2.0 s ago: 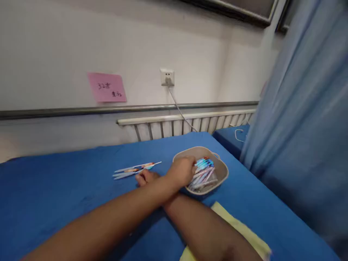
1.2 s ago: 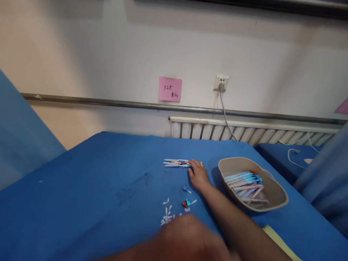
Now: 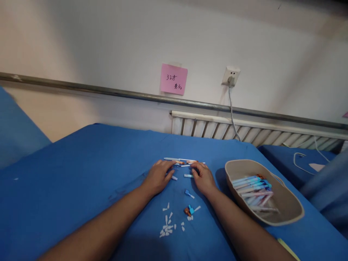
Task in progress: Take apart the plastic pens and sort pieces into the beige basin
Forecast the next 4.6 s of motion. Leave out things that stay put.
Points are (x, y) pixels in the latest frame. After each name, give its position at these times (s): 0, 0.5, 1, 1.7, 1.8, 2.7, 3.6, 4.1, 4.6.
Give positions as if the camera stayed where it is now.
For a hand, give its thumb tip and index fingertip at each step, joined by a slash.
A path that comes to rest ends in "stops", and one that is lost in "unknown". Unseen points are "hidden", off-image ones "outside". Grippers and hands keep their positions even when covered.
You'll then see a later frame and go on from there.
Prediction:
pale blue pen barrel: (173, 178) (174, 180) (170, 178) (169, 169) (169, 170) (168, 166) (171, 177) (175, 180) (173, 170)
thin white ink refill: (188, 165) (186, 168) (187, 172) (188, 173) (188, 174) (186, 169) (183, 176) (182, 179) (187, 169)
left hand: (174, 172)/(177, 167) (175, 175)/(176, 177) (173, 182)/(172, 178) (172, 170)/(169, 172) (172, 170)/(168, 172) (171, 168)/(169, 169) (177, 179)/(178, 177) (181, 183)/(182, 183) (175, 173)/(177, 172)
right hand: (193, 170)/(189, 167) (193, 170)/(190, 169) (190, 173)/(187, 168) (192, 177)/(192, 175) (191, 179)/(193, 176) (191, 174)/(189, 175) (189, 174)/(186, 174) (183, 179)/(180, 175) (195, 165)/(196, 170)

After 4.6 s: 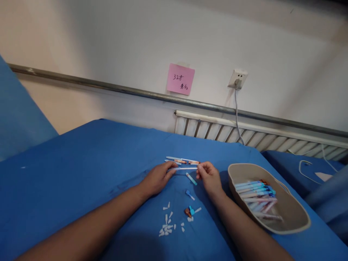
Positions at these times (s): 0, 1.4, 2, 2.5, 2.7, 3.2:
left hand: (177, 172)/(180, 170) (175, 172)/(170, 177) (177, 170)/(174, 175) (178, 169)/(181, 165) (174, 165)/(178, 168) (176, 169)/(179, 171)
right hand: (198, 165)/(198, 170) (200, 167)/(202, 172) (190, 172)/(190, 175) (194, 170)/(194, 174) stops

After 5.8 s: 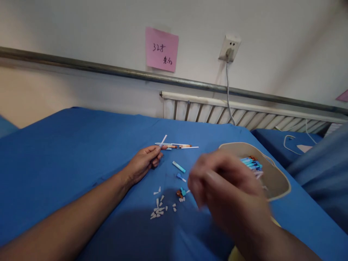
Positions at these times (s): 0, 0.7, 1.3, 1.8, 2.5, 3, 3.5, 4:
pale blue pen barrel: (159, 148) (163, 155) (162, 162) (161, 165) (163, 159) (167, 160) (166, 166) (162, 155)
thin white ink refill: (164, 140) (171, 151) (172, 160) hidden hidden hidden hidden hidden
turquoise and white pen section: (179, 167) (185, 154) (182, 158) (178, 163) (182, 159) (181, 160) (179, 165) (171, 149)
left hand: (162, 149)/(167, 148) (165, 157)/(165, 156) (166, 164)/(170, 164) (169, 167)/(170, 165) (167, 162)/(164, 158) (166, 158)/(167, 155) (170, 167)/(171, 169) (164, 157)/(163, 157)
right hand: (197, 181)/(191, 184) (183, 153)/(182, 153) (178, 159)/(177, 160) (173, 165)/(172, 164) (177, 160)/(175, 160) (177, 161)/(175, 161) (175, 162)/(174, 155) (174, 175)/(172, 173)

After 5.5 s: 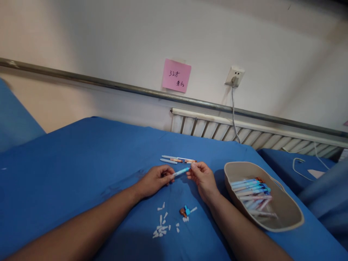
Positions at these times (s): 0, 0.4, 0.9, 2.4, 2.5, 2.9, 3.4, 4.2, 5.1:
pale blue pen barrel: (173, 175) (175, 177) (174, 176) (253, 176) (252, 176) (249, 175) hidden hidden hidden
turquoise and white pen section: (182, 171) (183, 173) (183, 172) (263, 174) (260, 176) (254, 174) hidden hidden hidden
blue pen top with white stem: (189, 169) (189, 170) (189, 170) (275, 175) (273, 177) hidden hidden hidden hidden
thin white ink refill: (197, 160) (197, 160) (197, 160) (197, 160) (197, 160) (197, 160) (197, 160) (191, 165) (186, 171)
left hand: (176, 177)/(176, 179) (177, 181)/(179, 181) (177, 179)/(178, 180) (251, 178)/(248, 178) (250, 181)/(247, 180) (247, 180)/(243, 179) (191, 185)/(188, 186) (155, 180)/(159, 177) (163, 168)/(164, 167)

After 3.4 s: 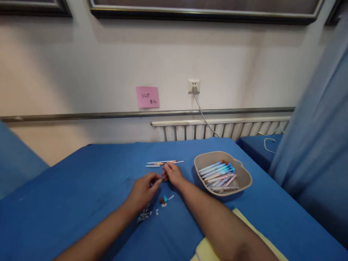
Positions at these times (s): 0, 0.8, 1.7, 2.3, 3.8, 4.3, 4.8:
pale blue pen barrel: (153, 166) (153, 166) (152, 174) (155, 174) (154, 175) (154, 179) (158, 173)
thin white ink refill: (177, 162) (172, 167) (169, 173) (170, 171) (168, 175) (162, 180) (163, 168)
left hand: (162, 181)/(163, 183) (140, 185)/(144, 182) (149, 175)/(150, 174) (151, 176)/(154, 173) (153, 176)/(155, 177) (158, 181)/(160, 179) (156, 176)/(160, 175)

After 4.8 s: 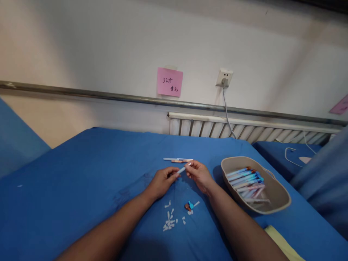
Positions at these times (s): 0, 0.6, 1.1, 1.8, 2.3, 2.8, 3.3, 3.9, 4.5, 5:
pale blue pen barrel: (180, 171) (190, 185) (170, 166) (170, 166) (172, 166) (173, 164) (178, 167) (178, 170) (179, 170) (165, 166)
thin white ink refill: (188, 166) (194, 162) (193, 162) (191, 163) (185, 168) (191, 162) (193, 161) (186, 166) (185, 163) (167, 153)
left hand: (179, 174)/(181, 173) (189, 190)/(190, 190) (180, 168)/(178, 170) (181, 169)/(179, 169) (182, 167)/(181, 172) (175, 161)/(179, 168) (180, 166)/(180, 171) (183, 170)/(180, 175) (182, 171)/(181, 174) (168, 158)/(171, 160)
right hand: (187, 165)/(188, 167) (201, 156)/(200, 161) (202, 156)/(200, 161) (199, 157)/(196, 162) (190, 160)/(189, 165) (198, 157)/(197, 162) (201, 155)/(200, 160) (192, 160)/(189, 165) (189, 162)/(185, 168) (192, 177)/(194, 178)

